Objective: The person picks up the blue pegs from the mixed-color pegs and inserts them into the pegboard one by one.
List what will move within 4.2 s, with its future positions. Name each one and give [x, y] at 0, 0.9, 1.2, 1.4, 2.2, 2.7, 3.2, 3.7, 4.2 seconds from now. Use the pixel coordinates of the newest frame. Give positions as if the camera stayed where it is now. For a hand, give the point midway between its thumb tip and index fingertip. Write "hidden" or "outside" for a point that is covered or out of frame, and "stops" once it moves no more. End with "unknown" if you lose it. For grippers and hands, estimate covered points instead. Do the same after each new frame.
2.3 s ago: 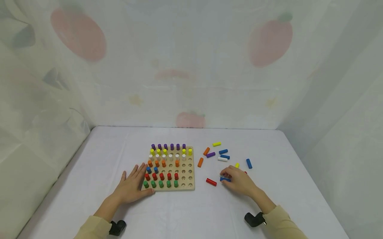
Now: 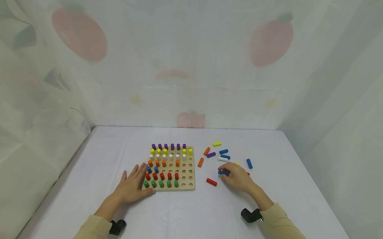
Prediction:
blue peg: [222, 173] [215, 167] [212, 165] [210, 163] [201, 159] [197, 158] [190, 160] [183, 160] hidden
right hand: [216, 174] [209, 169] [206, 167] [204, 166] [196, 161] [192, 161] [185, 161] [177, 161] unknown

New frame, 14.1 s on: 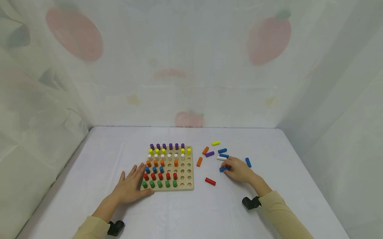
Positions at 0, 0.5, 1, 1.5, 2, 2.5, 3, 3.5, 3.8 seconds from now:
blue peg: [224, 169] [221, 166] [218, 163] [212, 161] [204, 159] [197, 156] [191, 157] [183, 160] [179, 160]
right hand: [219, 171] [217, 168] [214, 165] [208, 163] [199, 161] [192, 159] [186, 159] [177, 162] [173, 162]

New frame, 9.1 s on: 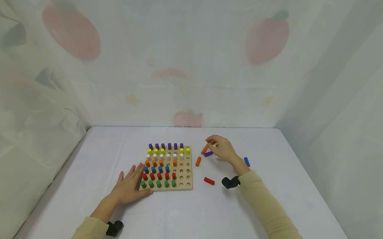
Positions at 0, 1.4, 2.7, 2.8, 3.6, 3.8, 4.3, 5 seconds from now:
blue peg: hidden [220, 155] [220, 155] [220, 154] [219, 151] [219, 150] [212, 150] [201, 152]

